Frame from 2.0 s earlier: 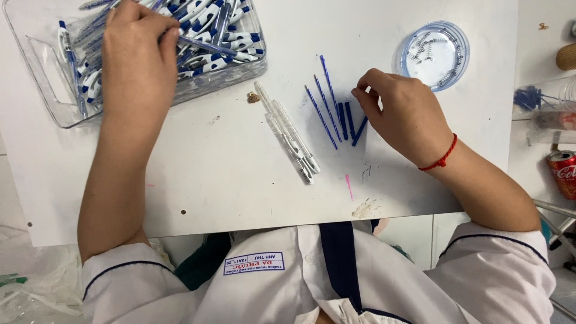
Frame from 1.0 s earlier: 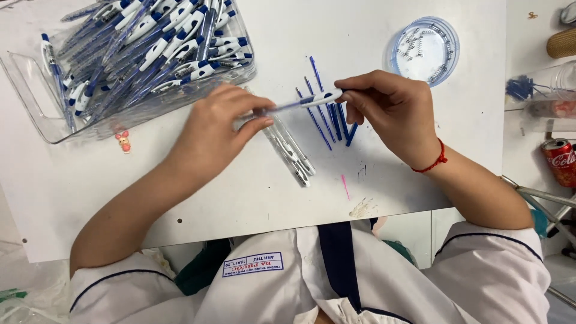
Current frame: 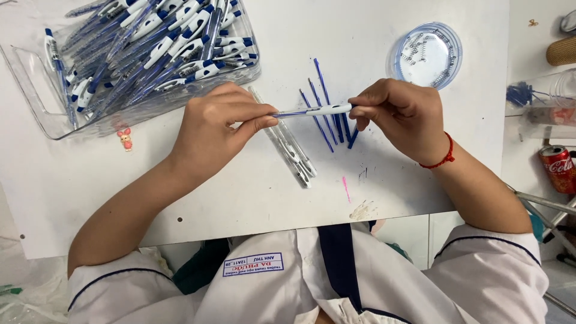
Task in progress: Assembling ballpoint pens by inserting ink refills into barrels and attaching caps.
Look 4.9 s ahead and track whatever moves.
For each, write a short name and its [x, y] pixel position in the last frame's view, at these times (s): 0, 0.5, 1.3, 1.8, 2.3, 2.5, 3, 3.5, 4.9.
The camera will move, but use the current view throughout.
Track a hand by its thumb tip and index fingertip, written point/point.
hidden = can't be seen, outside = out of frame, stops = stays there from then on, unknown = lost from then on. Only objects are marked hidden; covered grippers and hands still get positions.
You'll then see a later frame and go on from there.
clear pen barrel with white clip: [306, 112] [309, 120] [301, 103] [306, 105] [305, 102] [307, 103] [308, 104] [311, 99] [310, 109]
dark blue pen plunger: [354, 105] [356, 100] [359, 92] [359, 93] [363, 88] [366, 87] [367, 90] [373, 88] [368, 96]
left hand: [277, 121]/[277, 112] [285, 133]/[284, 121] [273, 114]/[267, 105] [277, 119]/[273, 110] [276, 116]/[270, 108] [277, 116]/[271, 107] [278, 118]/[272, 108] [276, 114]/[269, 106] [276, 120]/[274, 123]
right hand: [355, 110]/[358, 105] [362, 101]/[371, 116] [374, 82]/[378, 94] [367, 86]/[371, 93] [372, 84]/[376, 84] [374, 86]/[380, 83] [374, 88]/[380, 84] [383, 81]/[389, 84] [373, 93]/[380, 93]

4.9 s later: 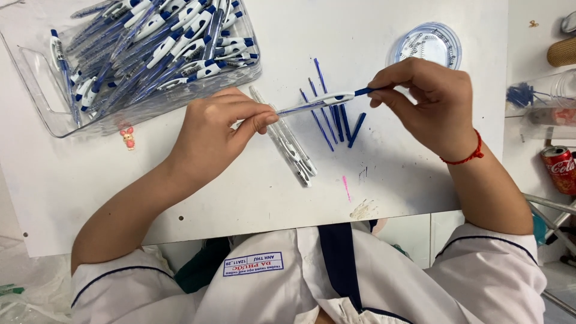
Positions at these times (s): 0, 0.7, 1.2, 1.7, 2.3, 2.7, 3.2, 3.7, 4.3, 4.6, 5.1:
clear pen barrel with white clip: [309, 105] [297, 102] [289, 121] [274, 124] [263, 147] [265, 143] [246, 130] stops
dark blue pen plunger: [365, 91] [375, 132] stops
blue ink refill: hidden hidden [304, 118] [325, 104] [344, 98] [327, 110] [373, 77] [321, 103] [313, 113] stops
left hand: [275, 117]/[274, 121] [269, 114]/[266, 105] [268, 112]/[280, 122] [264, 124]/[273, 119] [257, 139]/[257, 137] [277, 129]/[283, 120] [292, 130]/[289, 131] [293, 128]/[290, 131] [307, 134]/[296, 126] [192, 48]/[186, 38] [193, 53]/[190, 54]
right hand: [372, 90]/[378, 90] [374, 97]/[364, 90] [327, 105]/[311, 126] [338, 100]/[334, 99] [365, 74]/[363, 70] [344, 92]/[342, 88] [382, 66]/[368, 59] [327, 105]/[322, 80] [321, 124]/[316, 116] [438, 52]/[429, 52] [424, 37]/[421, 30]

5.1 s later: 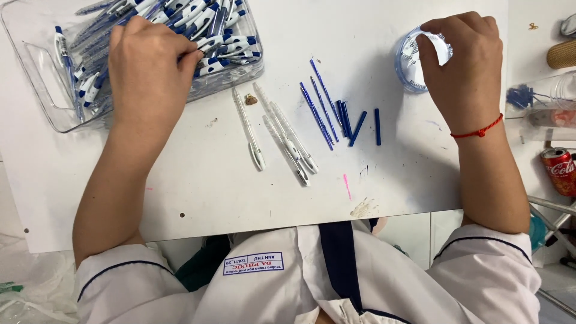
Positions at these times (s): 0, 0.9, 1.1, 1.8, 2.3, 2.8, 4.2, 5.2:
clear pen barrel with white clip: [200, 46] [296, 134] [296, 135] [292, 151] [285, 138] [272, 126] [261, 83] [278, 138]
dark blue pen plunger: hidden [329, 124] [330, 126] [332, 152] [336, 137] [369, 144] stops
blue ink refill: hidden hidden hidden hidden hidden hidden [346, 84] [293, 116]
left hand: [196, 52]/[193, 53] [298, 140]/[300, 124] [301, 140]/[303, 125] [297, 150]/[308, 147] [287, 134]/[298, 140] [282, 127]/[289, 121] [262, 88]/[261, 76] [310, 161]/[309, 152]
right hand: [425, 38]/[422, 30] [332, 131]/[326, 116] [331, 131]/[332, 123] [335, 156]/[339, 153] [352, 142]/[348, 145] [375, 125]/[365, 114] [368, 78]/[364, 77] [323, 119]/[305, 144]

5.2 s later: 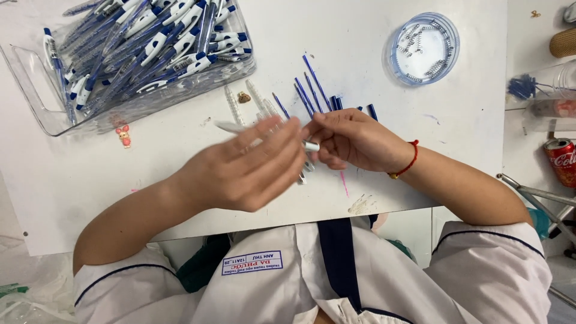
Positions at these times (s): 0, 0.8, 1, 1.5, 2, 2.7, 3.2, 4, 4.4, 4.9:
clear pen barrel with white clip: [267, 136] [261, 135] [268, 161] stops
blue and white ballpoint pen: hidden hidden hidden [173, 35] [295, 125] [289, 131] [271, 130] [288, 117] [284, 126] [286, 120]
left hand: [304, 158]/[302, 150] [243, 143]/[281, 143] [222, 89]/[250, 87] [182, 39]/[177, 27] [297, 126]/[298, 119] [300, 138]/[306, 130] [303, 127]/[304, 122] [295, 118]/[293, 108] [297, 126]/[299, 119] [295, 121]/[294, 115]
right hand: [317, 115]/[299, 141] [414, 13]/[396, 38] [411, 17]/[397, 47] [400, 25]/[389, 61] [319, 132]/[312, 117] [314, 130]/[312, 134] [319, 117]/[326, 147] [331, 101]/[329, 106] [327, 126]/[325, 119] [339, 115]/[337, 112]

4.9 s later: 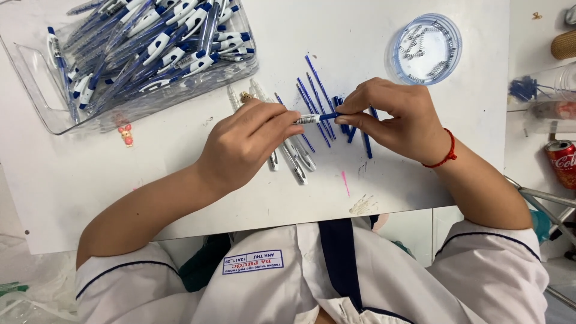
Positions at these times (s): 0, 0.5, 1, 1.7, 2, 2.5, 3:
blue and white ballpoint pen: [290, 121] [278, 126] [273, 134] [272, 135] [276, 133] [274, 134] [280, 133]
left hand: [299, 122]/[298, 116] [302, 124]/[300, 117] [299, 130]/[301, 131] [298, 131]/[299, 133] [297, 127]/[303, 128] [302, 133]/[299, 128] [301, 134]/[296, 127]
right hand: [343, 116]/[341, 114] [340, 119]/[342, 114] [339, 131]/[337, 129] [342, 123]/[345, 131] [344, 122]/[347, 125] [342, 126]/[340, 122] [348, 126]/[351, 128]

